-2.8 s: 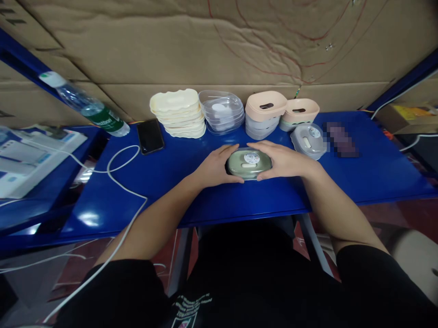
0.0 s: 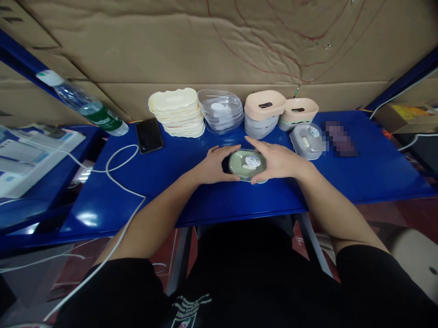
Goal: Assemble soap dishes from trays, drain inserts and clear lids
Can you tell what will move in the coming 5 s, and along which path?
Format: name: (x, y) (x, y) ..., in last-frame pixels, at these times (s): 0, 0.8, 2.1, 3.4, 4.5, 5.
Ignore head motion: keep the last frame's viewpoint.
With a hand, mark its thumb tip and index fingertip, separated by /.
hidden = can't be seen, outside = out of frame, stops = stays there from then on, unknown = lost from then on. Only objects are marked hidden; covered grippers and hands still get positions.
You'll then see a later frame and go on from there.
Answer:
green soap dish with clear lid: (247, 165) (271, 157) (292, 144) stops
cream soap tray: (173, 100) (173, 100) (172, 101) (249, 127) (241, 159) (241, 160)
left hand: (242, 182)/(242, 147) (238, 168)/(236, 149) (185, 122)/(173, 107) (237, 150)/(240, 145) (238, 176)/(236, 144) (236, 176)/(235, 146)
right hand: (251, 185)/(244, 137) (257, 159)/(257, 147) (276, 136)/(281, 123) (237, 174)/(245, 119) (250, 175)/(238, 143) (246, 176)/(238, 146)

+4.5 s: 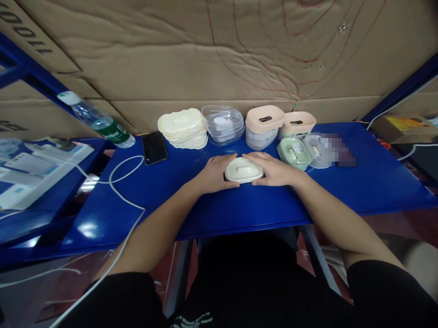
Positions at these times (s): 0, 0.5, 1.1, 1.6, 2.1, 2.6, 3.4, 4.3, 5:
cream soap tray: (244, 170) (244, 171) (245, 170) (245, 171) (246, 171) (243, 179) (242, 181) (240, 182) hidden
pink drain insert: (265, 118) (265, 118) (265, 118) (260, 119) (257, 109) (243, 164) (243, 167) stops
left hand: (240, 187)/(239, 154) (239, 186)/(237, 156) (241, 187)/(238, 155) (239, 187)/(237, 154) (240, 186)/(235, 150) (240, 186)/(232, 144) (239, 183)/(237, 153) (232, 186)/(237, 154) (233, 183)/(238, 155)
right hand: (252, 185)/(240, 154) (249, 186)/(241, 157) (268, 127)/(259, 99) (269, 131)/(256, 109) (265, 135)/(255, 91) (248, 177)/(238, 150) (245, 185)/(238, 152) stops

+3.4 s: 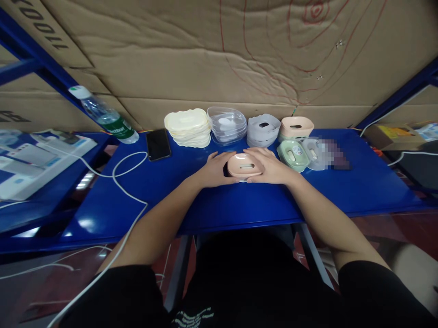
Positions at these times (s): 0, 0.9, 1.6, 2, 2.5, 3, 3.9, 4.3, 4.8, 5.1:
right hand: (246, 183)/(240, 152) (246, 184)/(240, 154) (245, 184)/(240, 154) (244, 184)/(241, 151) (244, 185)/(240, 153) (244, 186)/(238, 156) (244, 188)/(239, 156) (243, 184)/(240, 153) (242, 184)/(239, 152) (249, 170)/(246, 145)

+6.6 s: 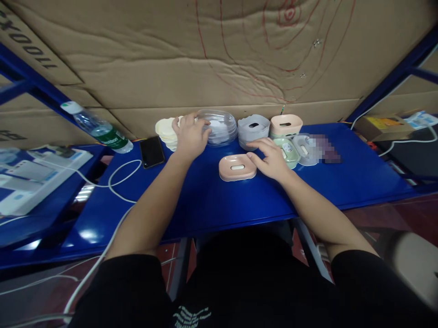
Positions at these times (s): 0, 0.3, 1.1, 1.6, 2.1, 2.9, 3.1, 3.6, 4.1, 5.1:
clear lid with sticker: (217, 122) (216, 121) (208, 102) (230, 117) (234, 162) (236, 163) stops
left hand: (210, 131)/(211, 125) (210, 130)/(211, 127) (207, 118)/(203, 114) (217, 135)/(212, 132) (224, 143)/(227, 150) (228, 181)/(229, 149) (228, 182)/(229, 150) (228, 183)/(230, 153) stops
right hand: (247, 154)/(243, 148) (247, 154)/(243, 148) (247, 155)/(242, 146) (251, 155)/(275, 115) (240, 179)/(230, 151) (241, 177)/(235, 153) (242, 178)/(235, 153) (244, 180)/(236, 154) (245, 182)/(236, 153) (247, 182)/(238, 152)

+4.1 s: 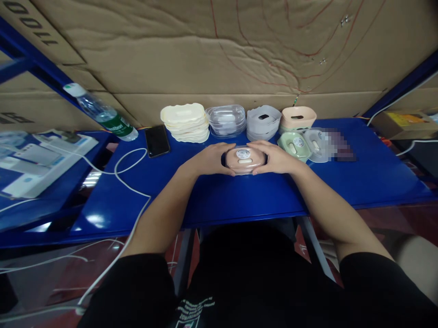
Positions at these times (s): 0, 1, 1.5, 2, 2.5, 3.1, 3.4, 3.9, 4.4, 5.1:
left hand: (234, 177)/(238, 147) (237, 177)/(240, 147) (238, 176)/(238, 146) (238, 175)/(237, 145) (235, 178)/(235, 145) (234, 178)/(237, 145) (235, 179)/(238, 144) (237, 178)/(241, 147) (237, 177)/(242, 147) (241, 161)/(241, 156)
right hand: (252, 176)/(244, 145) (254, 176)/(245, 145) (253, 177)/(244, 144) (251, 171)/(245, 143) (248, 174)/(242, 143) (248, 174)/(243, 143) (249, 176)/(243, 142) (248, 179)/(242, 143) (247, 182)/(245, 142) (249, 172)/(237, 160)

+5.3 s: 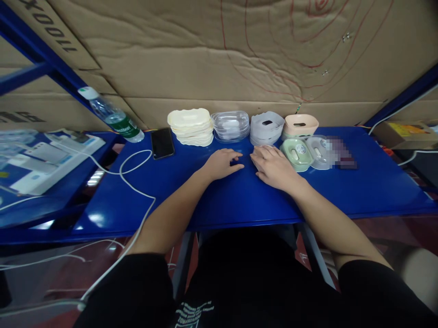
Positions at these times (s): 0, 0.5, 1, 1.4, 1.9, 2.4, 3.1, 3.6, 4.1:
pink drain insert: (264, 159) (275, 157) stops
clear lid with sticker: (264, 158) (275, 155) stops
cream soap tray: (189, 119) (189, 119) (189, 119) (190, 119) (189, 118) (189, 115) (182, 105) (258, 136) (238, 171)
left hand: (243, 167)/(244, 158) (220, 138)/(217, 131) (203, 132)/(197, 124) (198, 131)/(196, 128) (199, 133)/(197, 128) (197, 131)/(196, 130) (192, 123)/(190, 120) (244, 150)/(243, 151) (228, 190)/(235, 150)
right hand: (258, 172)/(248, 157) (258, 171)/(260, 149) stops

